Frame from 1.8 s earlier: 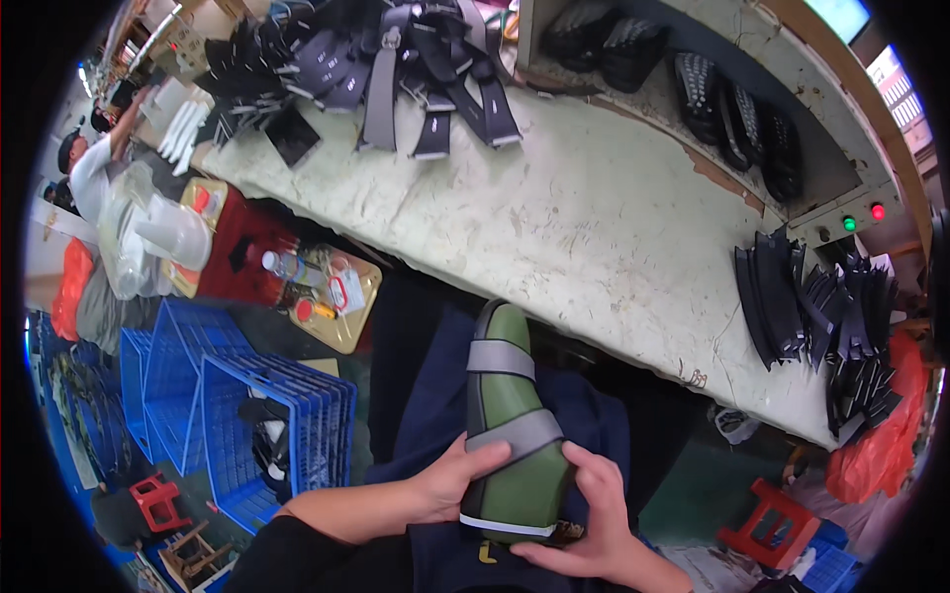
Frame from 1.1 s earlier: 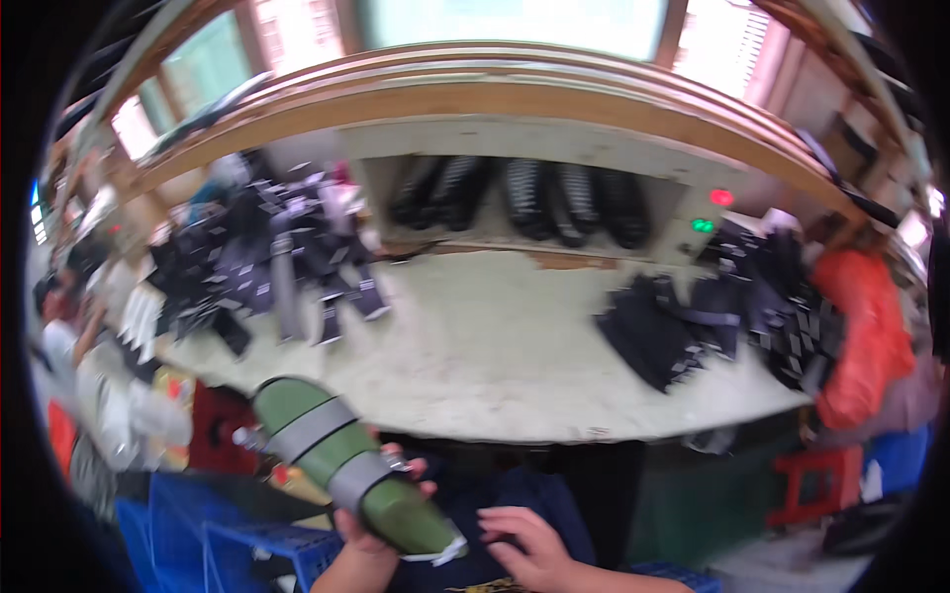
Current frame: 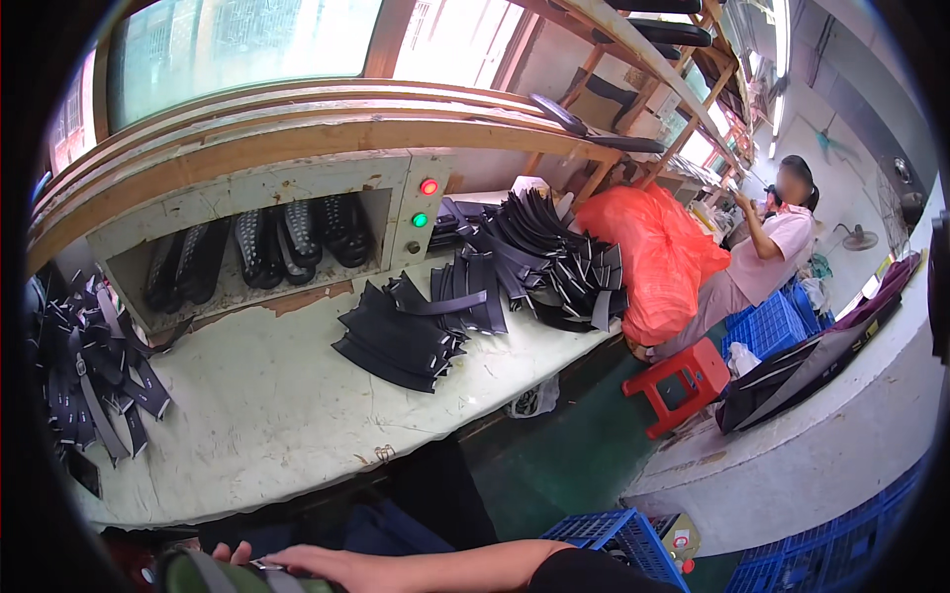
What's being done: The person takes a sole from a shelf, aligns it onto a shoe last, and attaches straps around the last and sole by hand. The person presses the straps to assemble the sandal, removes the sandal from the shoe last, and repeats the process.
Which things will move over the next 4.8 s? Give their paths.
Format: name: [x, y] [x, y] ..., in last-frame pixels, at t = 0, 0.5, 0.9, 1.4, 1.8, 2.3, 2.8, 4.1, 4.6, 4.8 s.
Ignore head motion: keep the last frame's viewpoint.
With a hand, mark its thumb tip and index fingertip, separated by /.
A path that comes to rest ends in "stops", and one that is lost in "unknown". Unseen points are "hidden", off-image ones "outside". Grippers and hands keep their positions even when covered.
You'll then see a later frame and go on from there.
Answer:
green shoe last: [245, 580] [287, 520] [304, 415] [304, 415] [304, 415] [304, 415] [304, 415] [262, 457] [278, 467] [246, 519]
black sandal with gray straps: [208, 575] [138, 553] [318, 563] hidden hidden hidden hidden hidden hidden hidden
black sole with dimpled underside: hidden hidden hidden hidden hidden [200, 253] [237, 350] [261, 516] [259, 508] [236, 483]
left hand: [218, 566]/[249, 540] [219, 552]/[251, 515] outside/[329, 526] [376, 561]/[378, 530] [307, 555]/[315, 533] [287, 547]/[297, 532] [260, 522]/[256, 490] [267, 529]/[255, 515] [259, 521]/[251, 509] [238, 533]/[250, 507]
right hand: outside/[297, 582] [322, 568]/[313, 532] outside/[358, 573] [608, 547]/[595, 537] [442, 442]/[440, 435] [198, 287]/[213, 241] [292, 375]/[298, 333] [286, 485]/[282, 427] [294, 501]/[312, 466] [278, 564]/[267, 522]

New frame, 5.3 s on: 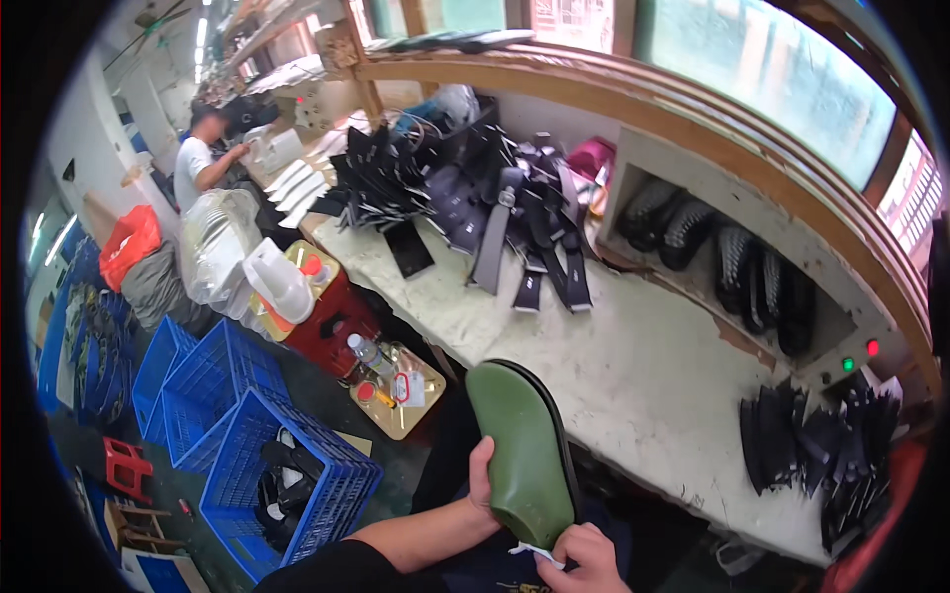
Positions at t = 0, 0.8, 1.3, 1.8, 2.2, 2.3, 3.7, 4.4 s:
green shoe last: [522, 457] [481, 519] [440, 542] [470, 541] [501, 490] [504, 490] [561, 509] [570, 513]
black sole with dimpled underside: [564, 445] [517, 501] [483, 516] [503, 517] [542, 478] [545, 482] [611, 471] [605, 457]
gray strap: hidden hidden hidden hidden hidden hidden [706, 459] [616, 499]
left hand: [480, 435]/[534, 435] [479, 483]/[527, 509] [484, 529]/[494, 542] [467, 518]/[513, 546] [462, 457]/[519, 467] [463, 458]/[521, 470] [551, 486]/[574, 491] [563, 503]/[574, 480]
right hand: [543, 563]/[548, 543] [525, 591]/[533, 584] [519, 584]/[535, 580] [556, 571]/[603, 560] [646, 465]/[653, 466] [633, 437]/[641, 425] [705, 493]/[702, 480] [597, 515]/[619, 489]

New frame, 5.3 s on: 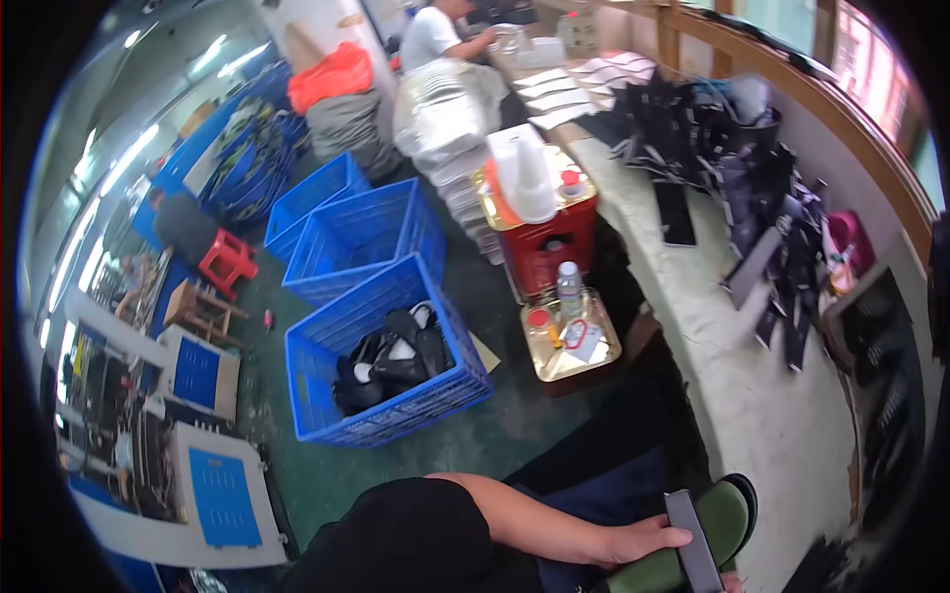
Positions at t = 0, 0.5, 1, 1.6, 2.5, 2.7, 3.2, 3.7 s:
green shoe last: [671, 557] [688, 540] [676, 542] [622, 536] [633, 568] [640, 575] [642, 585] [636, 590]
black sole with dimpled underside: [747, 504] [760, 485] [753, 489] [686, 497] [679, 541] [685, 542] [689, 553] [682, 558]
gray strap: [693, 546] [711, 506] [699, 519] [656, 544] [659, 574] [649, 572] [655, 581] outside
left hand: [687, 532]/[702, 526] [703, 514]/[732, 520] [699, 514]/[734, 541] [665, 499]/[664, 514] [670, 528]/[669, 551] [661, 518]/[664, 547] [670, 535]/[666, 554] [670, 546]/[663, 558]
right hand: [718, 590]/[724, 571] [737, 560]/[754, 538] [727, 564]/[741, 540] [663, 580]/[681, 569] outside outside/[676, 590] outside outside

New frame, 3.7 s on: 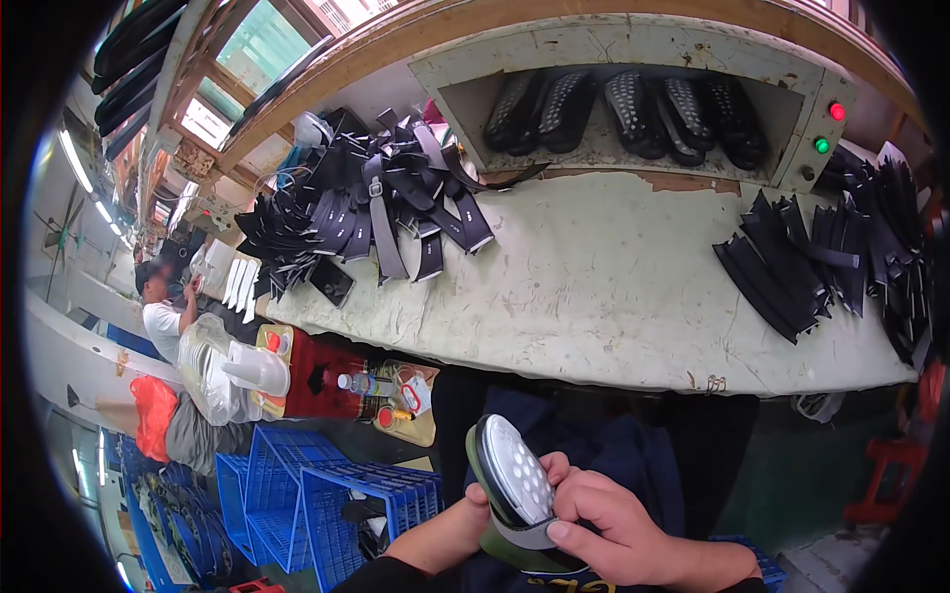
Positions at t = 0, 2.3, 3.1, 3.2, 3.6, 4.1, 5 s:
green shoe last: [505, 541] hidden hidden hidden [570, 423] [628, 505] [637, 443]
black sole with dimpled underside: [522, 482] hidden hidden hidden hidden [621, 421] [621, 424]
gray strap: [525, 537] hidden hidden hidden [558, 460] [615, 460] [626, 462]
left hand: [481, 492]/[553, 477] [391, 483]/[394, 491] [397, 503]/[400, 518] [399, 488]/[403, 491] [522, 456]/[528, 458] [591, 474]/[599, 482] [605, 467]/[610, 482]
right hand: [552, 532]/[567, 529] [495, 411]/[527, 362] [523, 406]/[554, 384] [525, 404]/[555, 383] [536, 424]/[560, 404] [592, 404]/[608, 391] [605, 398]/[610, 380]

